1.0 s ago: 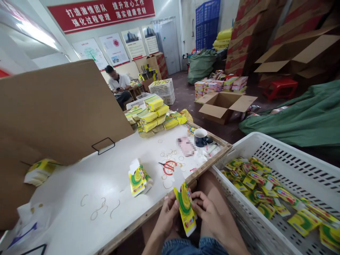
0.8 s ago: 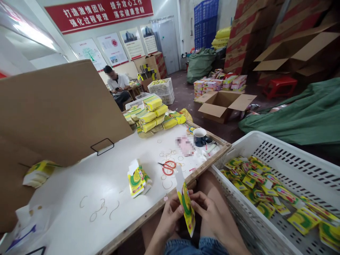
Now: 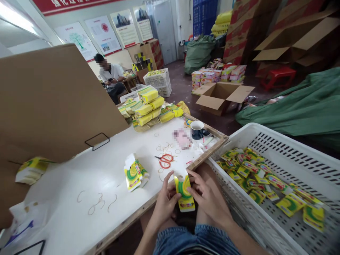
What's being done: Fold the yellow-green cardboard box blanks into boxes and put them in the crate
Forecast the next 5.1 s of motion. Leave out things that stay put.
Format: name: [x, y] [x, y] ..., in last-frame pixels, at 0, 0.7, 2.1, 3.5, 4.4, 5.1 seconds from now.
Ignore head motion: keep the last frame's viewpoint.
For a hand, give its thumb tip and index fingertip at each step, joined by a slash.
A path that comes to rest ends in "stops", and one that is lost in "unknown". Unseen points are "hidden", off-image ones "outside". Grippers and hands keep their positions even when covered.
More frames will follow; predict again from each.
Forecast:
yellow-green cardboard box: hidden hidden hidden [135, 170] [178, 194] [182, 195]
left hand: [183, 196]/[174, 175] [184, 193]/[180, 177] [186, 191]/[181, 174] [130, 188]/[133, 179] [175, 200]/[180, 188] [182, 196]/[173, 177]
right hand: [188, 189]/[187, 174] [192, 177]/[187, 175] [190, 186]/[187, 175] [192, 180]/[188, 181] [182, 190]/[182, 187] [187, 190]/[186, 176]

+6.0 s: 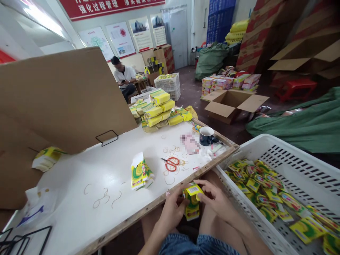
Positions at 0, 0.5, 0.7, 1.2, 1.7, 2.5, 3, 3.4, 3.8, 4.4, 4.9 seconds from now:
red-handled scissors: [171, 164] [171, 164] [171, 164] [171, 164] [171, 161] [104, 170] [114, 185] stops
yellow-green cardboard box: [192, 200] [193, 204] [192, 202] [197, 205] [277, 168] hidden hidden hidden hidden hidden hidden
yellow-green cardboard box: hidden hidden hidden hidden hidden hidden hidden [138, 169] [187, 184] [178, 200] [187, 200]
left hand: [189, 202]/[191, 186] [191, 207]/[192, 186] [191, 204]/[190, 185] [197, 201]/[195, 187] [177, 171]/[180, 164] [103, 178]/[105, 173] [141, 186]/[137, 171] [135, 179]/[139, 175] [188, 216]/[193, 206] [169, 191]/[174, 185] [187, 208]/[190, 191]
right hand: [199, 192]/[194, 184] [197, 197]/[192, 189] [196, 195]/[191, 185] [198, 191]/[195, 188] [236, 178]/[234, 173] [209, 181]/[206, 178] [203, 184]/[199, 183] [194, 189]/[190, 189] [192, 187]/[187, 189] [181, 185]/[175, 189] [192, 199]/[186, 204]

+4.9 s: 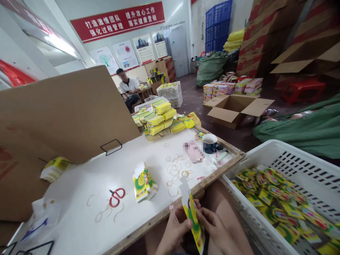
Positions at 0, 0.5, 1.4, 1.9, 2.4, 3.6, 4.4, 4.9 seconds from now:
yellow-green cardboard box: [192, 215] [191, 221] [201, 232] [200, 225] [200, 220] hidden hidden hidden
yellow-green cardboard box: hidden hidden hidden hidden hidden [144, 179] [193, 203] [194, 203]
left hand: [191, 224]/[194, 204] [188, 210]/[188, 210] [195, 230]/[192, 215] [198, 226]/[192, 199] [198, 225]/[195, 199] [140, 194]/[144, 188] [191, 210]/[198, 199] [191, 196]/[189, 196]
right hand: [197, 214]/[191, 219] [194, 219]/[193, 232] [202, 217]/[198, 218] [207, 204]/[203, 190] [203, 211]/[200, 201] [221, 193]/[218, 191] [198, 203]/[197, 199] [198, 203]/[200, 203]

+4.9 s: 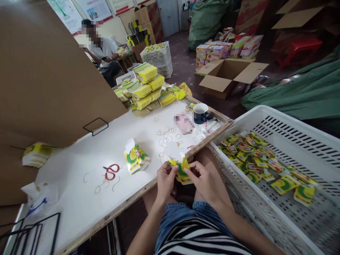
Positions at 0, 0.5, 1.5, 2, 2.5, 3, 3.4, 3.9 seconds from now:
yellow-green cardboard box: [182, 170] [183, 175] [187, 180] [186, 181] [248, 142] hidden hidden hidden
yellow-green cardboard box: hidden hidden hidden hidden [131, 156] [180, 162] [181, 182] [183, 182]
left hand: [179, 165]/[178, 164] [182, 175]/[173, 158] [185, 183]/[185, 166] [187, 180]/[184, 164] [138, 170]/[136, 159] [176, 188]/[183, 180] [173, 178]/[181, 169] [179, 175]/[182, 170]
right hand: [186, 169]/[187, 169] [188, 169]/[186, 157] [191, 173]/[187, 165] [190, 170]/[186, 164] [214, 157]/[212, 153] [187, 168]/[181, 167] [186, 175]/[184, 172] [186, 175]/[184, 173]

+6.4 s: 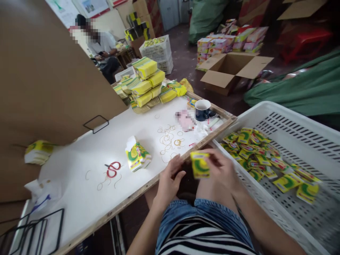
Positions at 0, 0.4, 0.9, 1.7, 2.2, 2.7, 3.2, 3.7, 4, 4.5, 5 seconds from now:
small stack of yellow-green box blanks: [138, 156] [138, 156] [138, 156] [137, 158] [153, 150] stops
yellow-green cardboard box: hidden hidden hidden [135, 155] [155, 149] [165, 169] [174, 171] [183, 177] [189, 188] [189, 177] [188, 176]
left hand: [182, 170]/[177, 155] [136, 169]/[139, 165] [135, 173]/[139, 166] [128, 159]/[127, 154] [147, 152]/[146, 147] [158, 171]/[167, 161] [171, 165]/[174, 166] [180, 180]/[172, 159] [187, 192]/[179, 169] [184, 183]/[188, 164] [188, 180]/[185, 160]
right hand: [207, 156]/[203, 152] [208, 155]/[205, 153] [179, 172]/[175, 175] [144, 151]/[147, 151] [160, 147]/[165, 151] [173, 166]/[174, 169] [178, 172]/[176, 176] [188, 172]/[185, 157] [189, 172]/[188, 178] [192, 172]/[187, 161] [192, 168]/[188, 159]

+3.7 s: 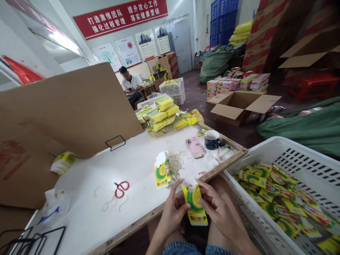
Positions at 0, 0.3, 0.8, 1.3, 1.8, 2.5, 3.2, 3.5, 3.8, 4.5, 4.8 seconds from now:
yellow-green cardboard box: [195, 203] [201, 217] [201, 206] [200, 206] hidden hidden hidden hidden hidden hidden hidden
yellow-green cardboard box: hidden hidden hidden hidden [165, 164] [201, 192] [199, 198] [201, 197] [206, 209] [205, 203] [204, 202]
left hand: [192, 206]/[184, 182] [199, 220]/[191, 195] [196, 213]/[201, 191] [200, 209]/[198, 187] [174, 184]/[168, 167] [192, 203]/[192, 191] [195, 190]/[195, 186] [199, 198]/[189, 176] [204, 209]/[196, 188] [205, 203]/[201, 185] [205, 201]/[200, 184]
right hand: [201, 199]/[197, 183] [201, 198]/[200, 206] [204, 201]/[199, 188] [205, 197]/[200, 186] [242, 183]/[245, 176] [207, 190]/[205, 189] [202, 192]/[203, 196] [205, 192]/[204, 178] [207, 191]/[207, 197] [207, 194]/[204, 185] [206, 195]/[203, 184]

